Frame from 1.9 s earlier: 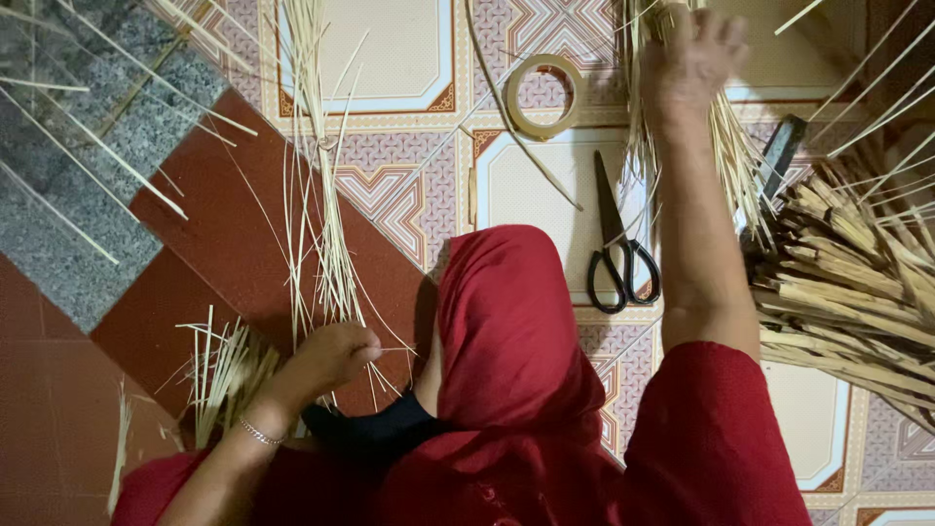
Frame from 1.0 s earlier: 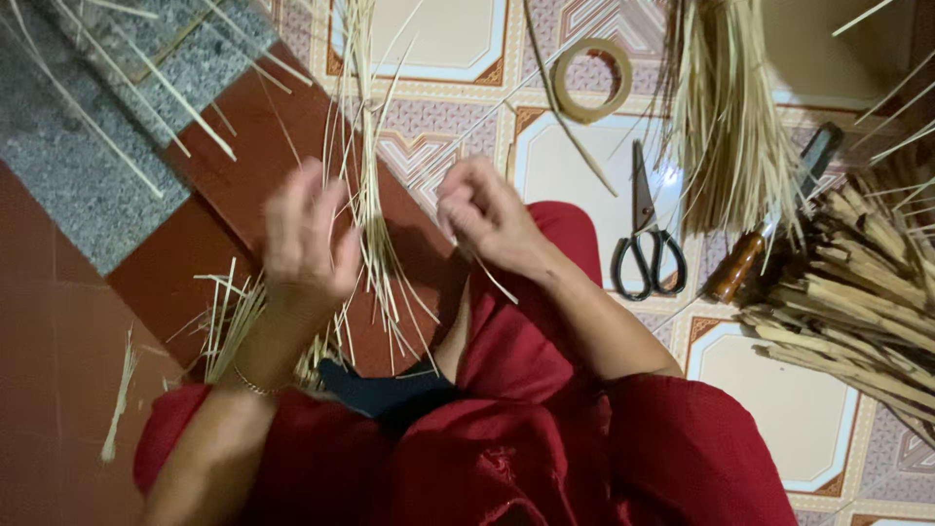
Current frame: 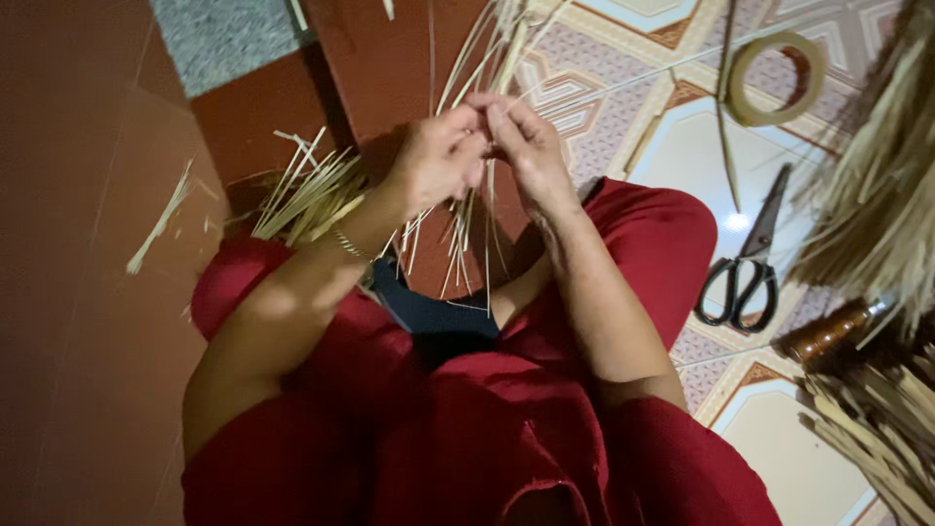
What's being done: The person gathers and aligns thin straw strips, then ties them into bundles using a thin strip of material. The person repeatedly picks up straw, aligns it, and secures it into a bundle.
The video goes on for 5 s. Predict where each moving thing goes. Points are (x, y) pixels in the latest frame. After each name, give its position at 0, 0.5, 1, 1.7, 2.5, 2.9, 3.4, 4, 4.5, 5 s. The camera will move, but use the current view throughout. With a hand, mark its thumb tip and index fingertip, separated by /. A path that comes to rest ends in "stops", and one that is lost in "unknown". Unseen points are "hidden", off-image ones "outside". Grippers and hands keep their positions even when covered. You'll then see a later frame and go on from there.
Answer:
thin straw tying strip: (504, 110) (547, 88) (567, 80) (588, 94) (580, 93) (589, 95) (634, 72) (633, 76) hidden hidden
small loose bunch of thin straw strips: (465, 66) (442, 109) (440, 85) (491, 69) (493, 75) (511, 71) (513, 71) (565, 75) (638, 94) (636, 94)
left hand: (480, 136)/(487, 140) (424, 154)/(412, 171) (413, 138)/(407, 126) (478, 114)/(468, 117) (492, 104)/(493, 107) (517, 99)/(517, 99) (505, 90)/(509, 101) (534, 110)/(545, 105) (480, 88)/(481, 91) (487, 106)/(480, 107)
right hand: (500, 102)/(476, 99) (602, 55)/(571, 68) (586, 65)/(570, 68) (561, 79)/(555, 82) (544, 78)/(545, 81) (544, 93)/(546, 100) (602, 74)/(612, 69) (624, 70)/(597, 55) (669, 68)/(640, 67) (654, 66)/(631, 65)

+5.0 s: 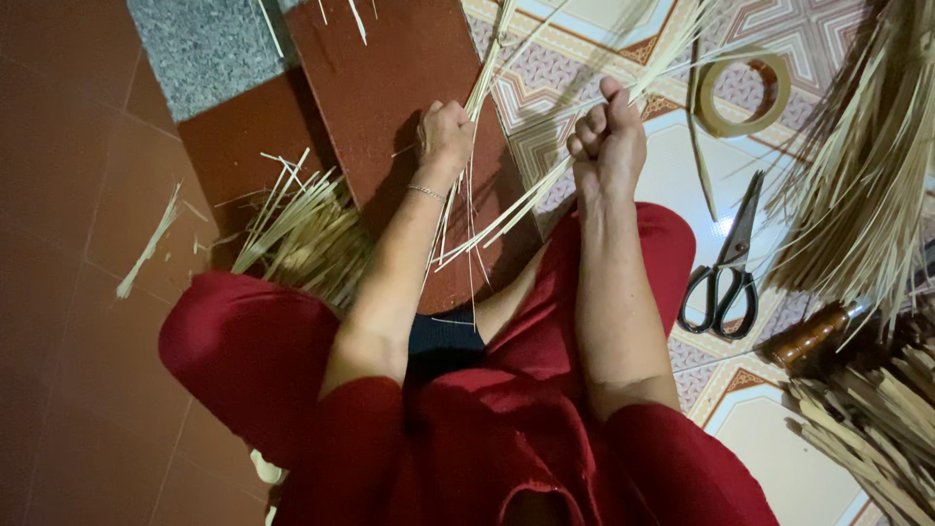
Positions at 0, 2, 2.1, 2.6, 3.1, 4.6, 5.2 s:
small loose bunch of thin straw strips: (614, 114) (585, 109) (609, 103) (685, 141) (691, 124) (610, 109) (581, 140)
long flat straw strip: hidden (537, 114) (524, 74) (600, 32) hidden (249, 62) (306, 227)
left hand: (469, 123)/(462, 124) (554, 7)/(547, 18) (541, 24)/(549, 24) outside unknown
right hand: (630, 88)/(607, 87) (572, 90)/(560, 76) (601, 85)/(590, 67) (705, 109)/(699, 86) (709, 106)/(699, 86) (593, 86)/(575, 80) (512, 120)/(502, 103)

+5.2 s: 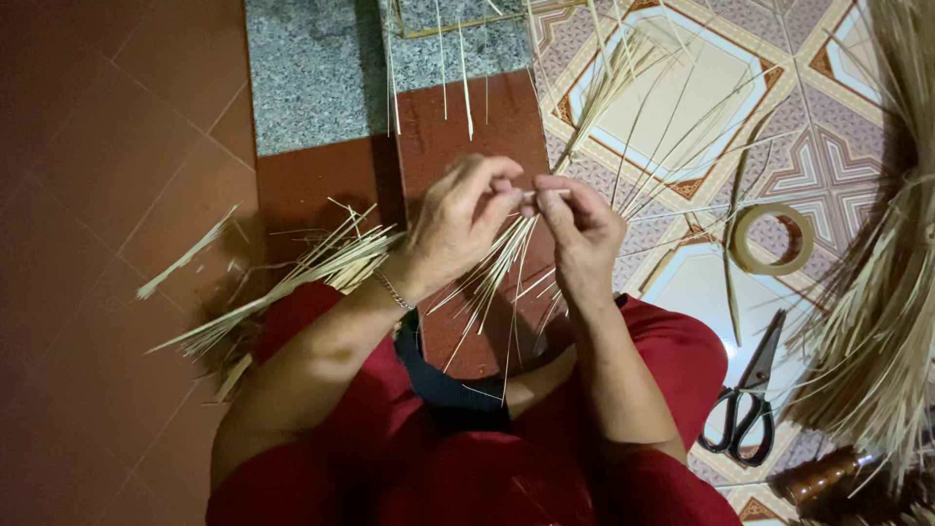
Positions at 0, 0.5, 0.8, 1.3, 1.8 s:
long flat straw strip: (358, 251) (346, 259) (347, 263) (359, 270) (361, 273)
left hand: (515, 192)/(510, 179) (512, 211)/(509, 208) (516, 216)/(509, 214) (520, 219)/(528, 205) (516, 229)/(525, 219)
right hand: (550, 193)/(543, 178) (549, 214)/(546, 213) (551, 221)/(546, 218) (538, 225)/(534, 224) (536, 230)/(531, 232)

